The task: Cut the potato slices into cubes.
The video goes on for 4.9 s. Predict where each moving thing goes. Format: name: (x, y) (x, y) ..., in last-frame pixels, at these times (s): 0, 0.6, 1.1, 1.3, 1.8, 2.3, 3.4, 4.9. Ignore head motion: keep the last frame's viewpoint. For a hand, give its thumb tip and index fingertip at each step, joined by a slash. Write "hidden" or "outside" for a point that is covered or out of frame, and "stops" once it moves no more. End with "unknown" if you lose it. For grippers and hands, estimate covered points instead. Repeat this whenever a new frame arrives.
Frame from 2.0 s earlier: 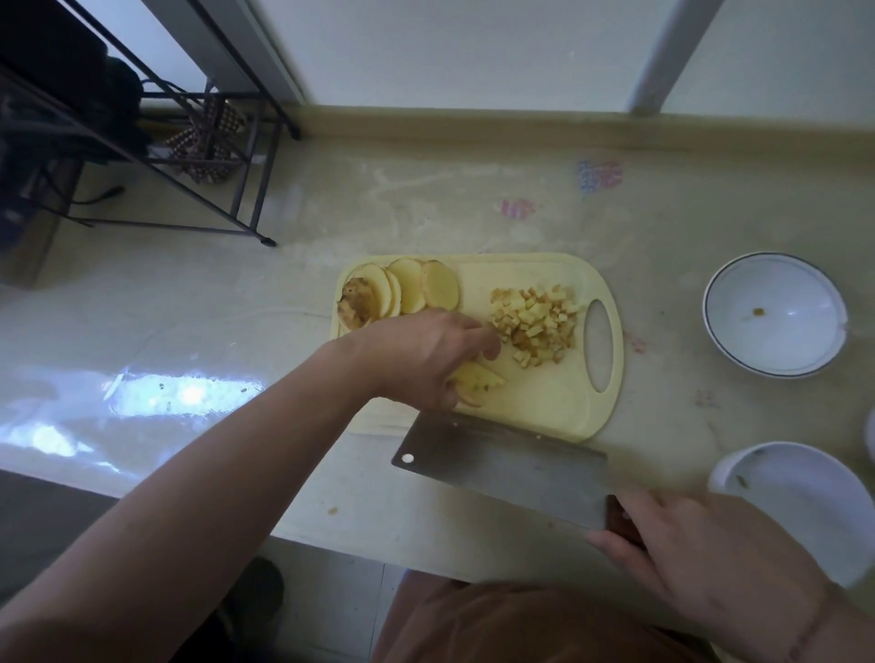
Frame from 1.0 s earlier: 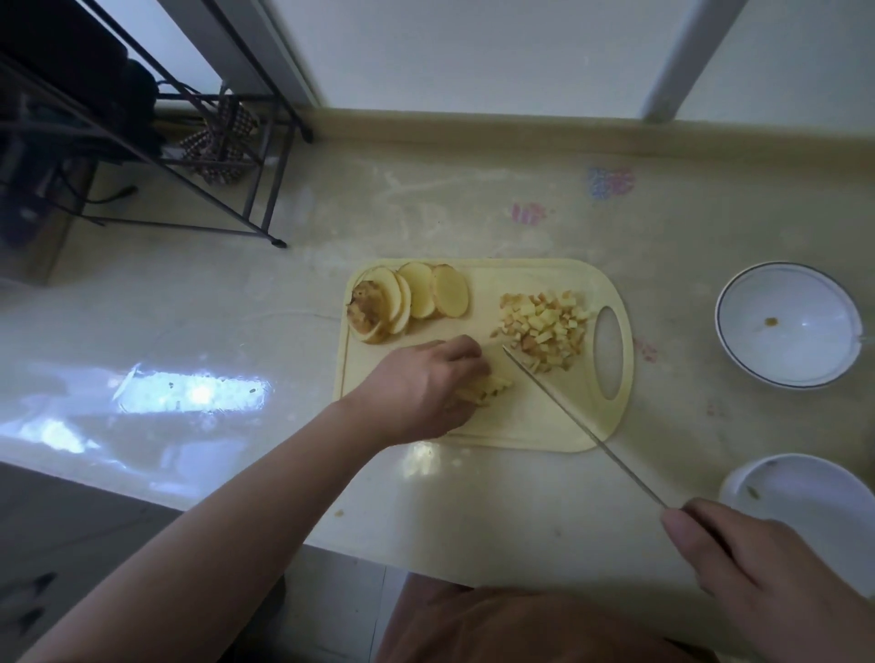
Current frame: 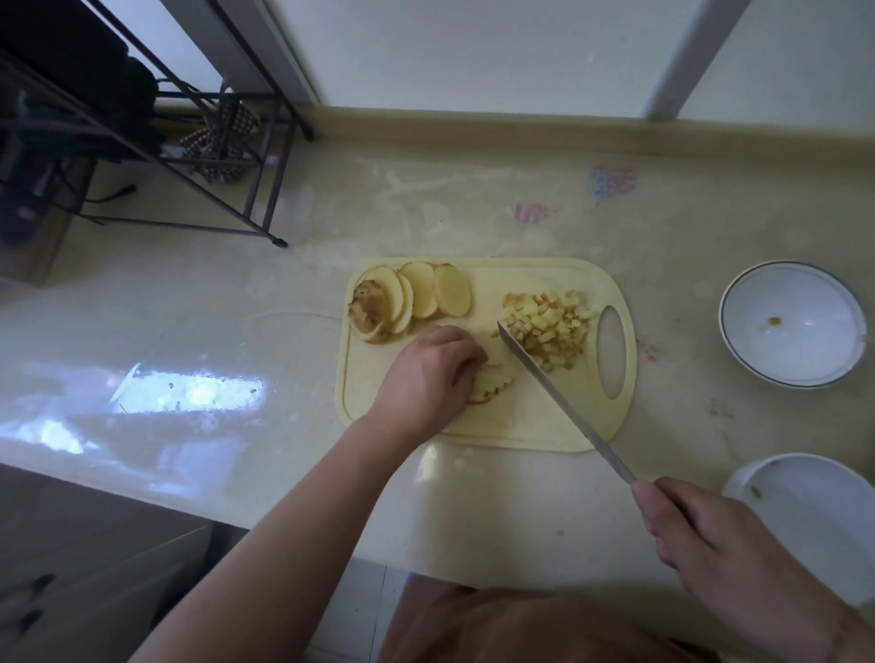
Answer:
steel cleaver: (574, 414) (574, 416) (550, 410) (533, 420) (528, 418) (534, 410) (537, 422) (540, 410)
left hand: (466, 364)/(479, 361) (478, 411)/(486, 363) (495, 406)/(473, 371) (495, 399)/(473, 375) (499, 395)/(474, 382) (482, 400)/(473, 389) (486, 394)/(492, 386) (483, 396)/(477, 396)
right hand: (642, 493)/(667, 523) (645, 494)/(663, 528) (608, 480)/(619, 523) (570, 478)/(592, 530) (573, 483)/(591, 531) (578, 465)/(596, 519) (591, 474)/(617, 526) (607, 466)/(629, 516)

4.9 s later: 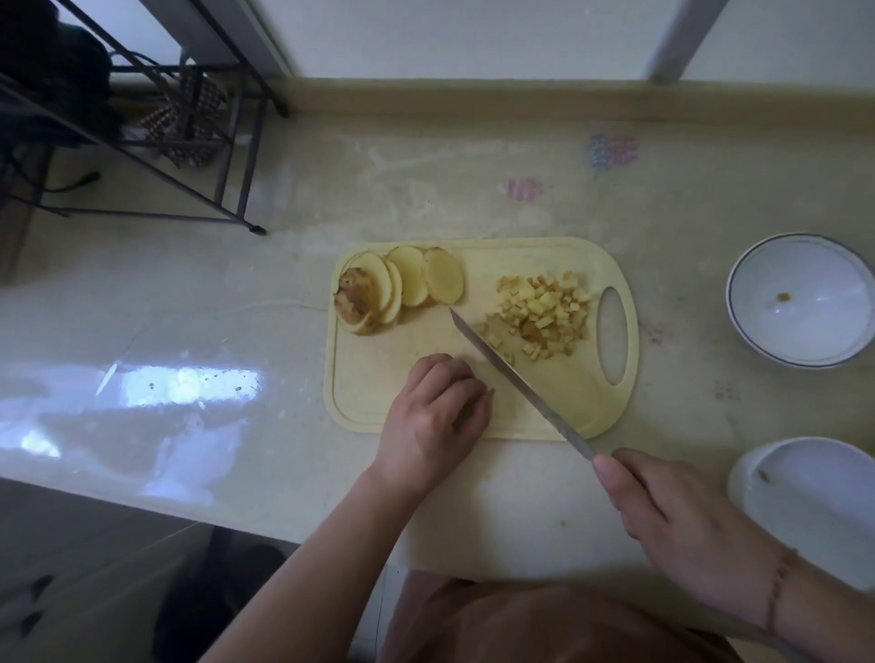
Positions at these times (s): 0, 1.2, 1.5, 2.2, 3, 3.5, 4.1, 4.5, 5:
steel cleaver: (539, 402) (515, 416) (522, 435) (511, 405) (493, 401) (491, 424) (477, 414) (547, 367) (548, 369)
left hand: (479, 386)/(473, 386) (473, 396)/(467, 394) (469, 398)/(465, 394) (465, 400)/(459, 400) (463, 397)/(459, 401) (454, 404)/(450, 404) (453, 399)/(452, 401) (456, 399)/(453, 403) (504, 352)/(505, 349)
right hand: (613, 463)/(634, 509) (587, 475)/(615, 520) (597, 499)/(631, 536) (587, 467)/(613, 508) (563, 446)/(588, 492) (565, 480)/(602, 521) (539, 466)/(572, 502) (619, 421)/(645, 464) (621, 426)/(657, 462)

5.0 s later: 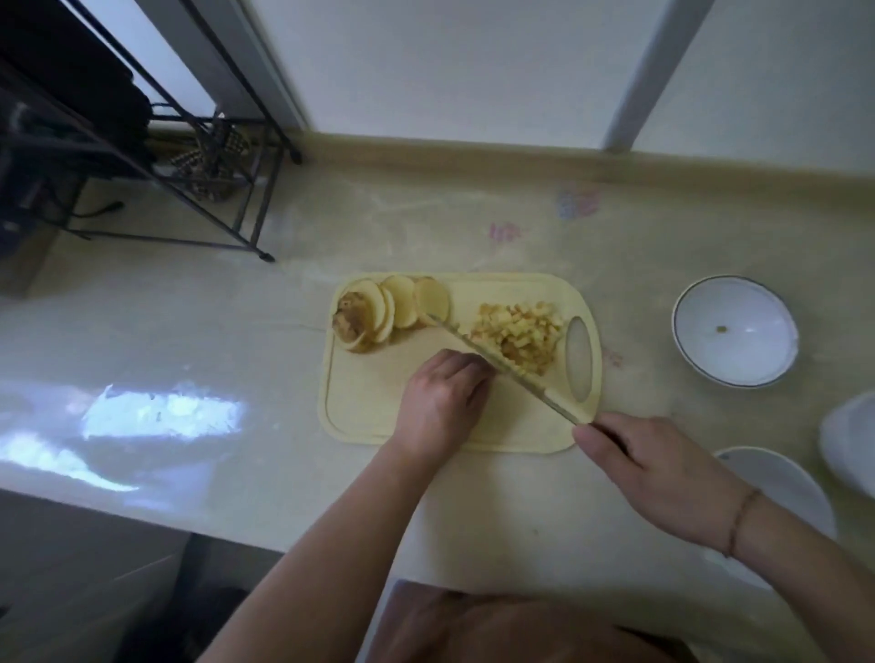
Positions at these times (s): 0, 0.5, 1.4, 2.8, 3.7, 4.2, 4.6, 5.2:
steel cleaver: (520, 380) (537, 402) (552, 416) (523, 429) (559, 449) (567, 437) (565, 425) (524, 408)
potato slice: (432, 298) (432, 298) (432, 298) (438, 305) (431, 384) (438, 380) (441, 375) (364, 390)
left hand: (484, 370)/(485, 369) (417, 390)/(418, 379) (504, 381)/(490, 372) (441, 328)/(441, 266) (443, 401)/(452, 376) (452, 402)/(465, 356) (458, 394)/(466, 318) (396, 403)/(365, 360)
right hand: (579, 425)/(614, 463) (589, 452)/(614, 436) (568, 440)/(584, 403) (570, 472)/(593, 440) (641, 538)/(621, 477) (658, 531)/(621, 462) (642, 513)/(622, 456) (577, 445)/(608, 491)

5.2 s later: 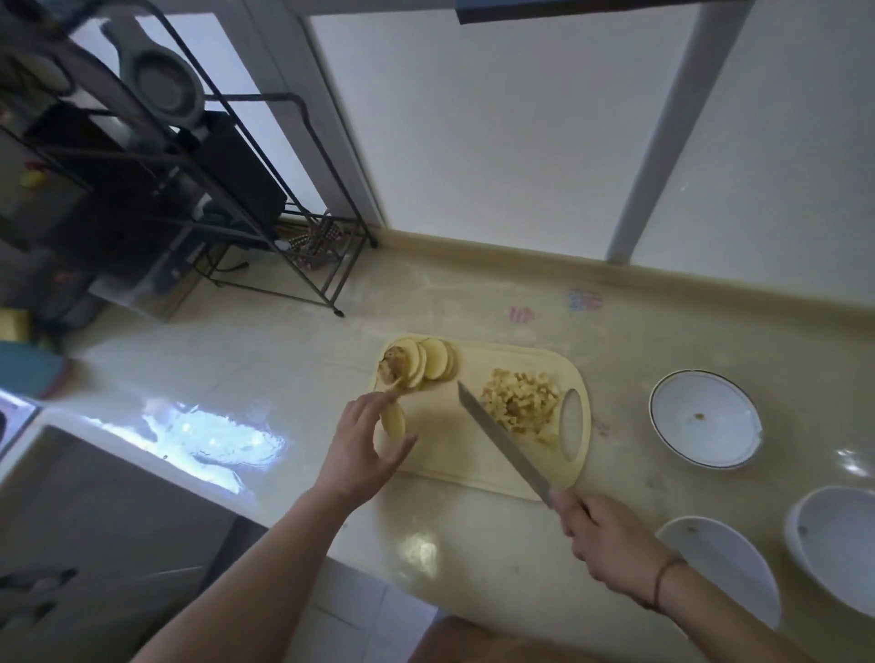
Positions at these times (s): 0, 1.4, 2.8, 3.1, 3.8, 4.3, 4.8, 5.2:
steel cleaver: (513, 452) (484, 464) (484, 459) (480, 459) (464, 442) (469, 449) (473, 462) (462, 445)
potato slice: (392, 420) hidden (458, 453) stops
left hand: (414, 433)/(397, 398) (460, 459)/(459, 443) (460, 456)/(454, 440) stops
right hand: (551, 488)/(574, 533) (525, 503)/(557, 543) (528, 488)/(560, 536) (513, 484)/(539, 532) (501, 471)/(533, 514) (507, 483)/(542, 526) (507, 490)/(536, 535) (498, 475)/(536, 517)

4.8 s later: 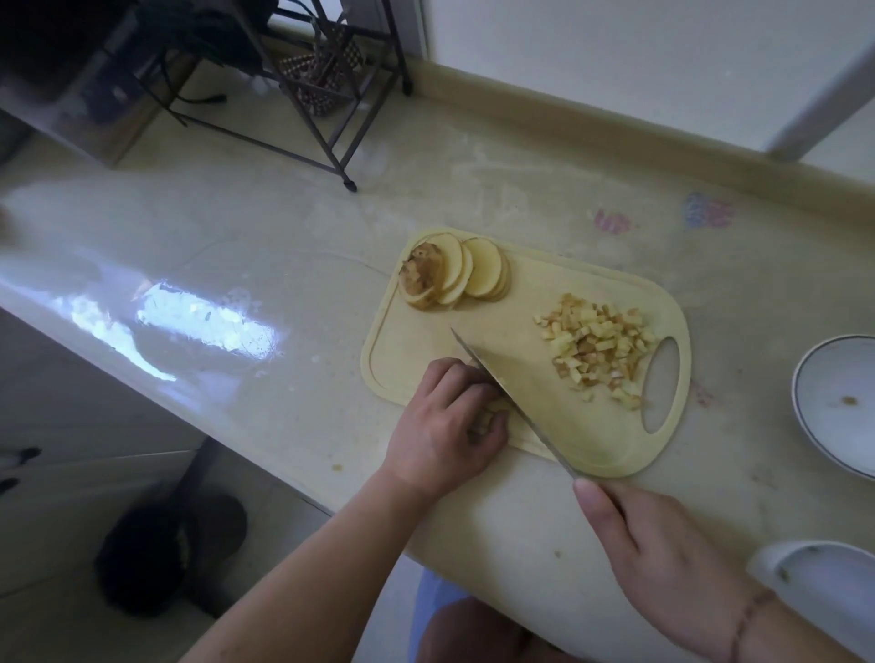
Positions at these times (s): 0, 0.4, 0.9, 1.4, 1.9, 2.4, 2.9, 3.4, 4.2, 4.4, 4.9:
steel cleaver: (530, 424) (520, 400) (536, 431) (525, 403) (532, 434) (518, 403) (520, 428) (512, 397) (501, 420) (472, 387) (506, 414)
potato slice: (495, 407) (496, 406) (496, 407) (494, 403) hidden hidden hidden hidden hidden hidden (499, 390)
left hand: (496, 404)/(490, 386) (498, 404)/(488, 387) (493, 405)/(487, 397) (493, 407)/(484, 400) (490, 402)/(485, 404) (491, 405)/(485, 405) (481, 398)/(479, 404) (482, 401)/(478, 406) (474, 400)/(478, 399) (474, 397)/(475, 400) (433, 384)/(432, 389)
right hand: (590, 481)/(606, 533) (582, 460)/(614, 512) (607, 500)/(627, 543) (588, 455)/(621, 515) (603, 502)/(630, 544) (580, 454)/(615, 514) (591, 491)/(624, 538) (570, 434)/(609, 500) (561, 473)/(594, 530) (525, 436)/(557, 494) (567, 466)/(601, 504)

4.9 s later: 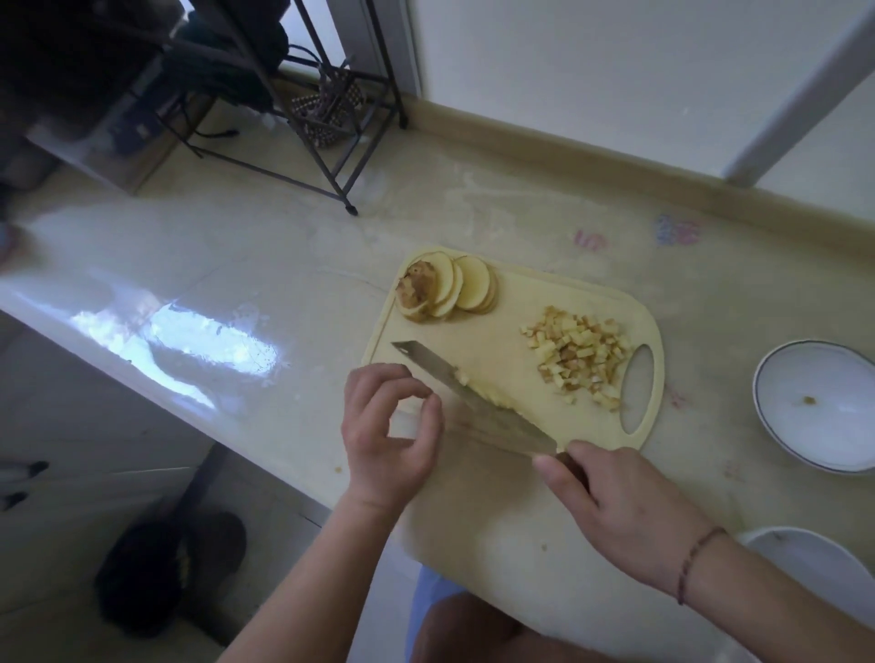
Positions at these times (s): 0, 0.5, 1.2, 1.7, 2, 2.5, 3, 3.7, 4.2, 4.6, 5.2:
steel cleaver: (492, 413) (507, 459) (514, 444) (517, 441) (515, 449) (598, 530) (668, 437) (689, 403) (654, 396) (652, 400) (653, 410)
potato slice: (485, 391) (478, 421) (496, 404) (496, 399) (498, 392) (502, 391) (506, 386) (508, 386) (505, 385) (507, 384) (511, 381)
left hand: (426, 387)/(425, 392) (444, 426)/(470, 401) (474, 418)/(517, 379) (476, 415)/(514, 379) (479, 410)/(513, 370) (477, 414)/(490, 387) (484, 404)/(476, 394) (507, 354)/(515, 347) (488, 396)/(488, 381) (493, 395)/(489, 387) (509, 378)/(512, 355)
right hand: (545, 456)/(579, 494) (571, 525)/(574, 484) (598, 505)/(585, 463) (585, 510)/(581, 466) (570, 509)/(582, 474) (670, 589)/(715, 580) (760, 526)/(779, 555) (766, 495)/(776, 540) (723, 489)/(748, 537) (722, 497)/(748, 542) (729, 498)/(747, 548)

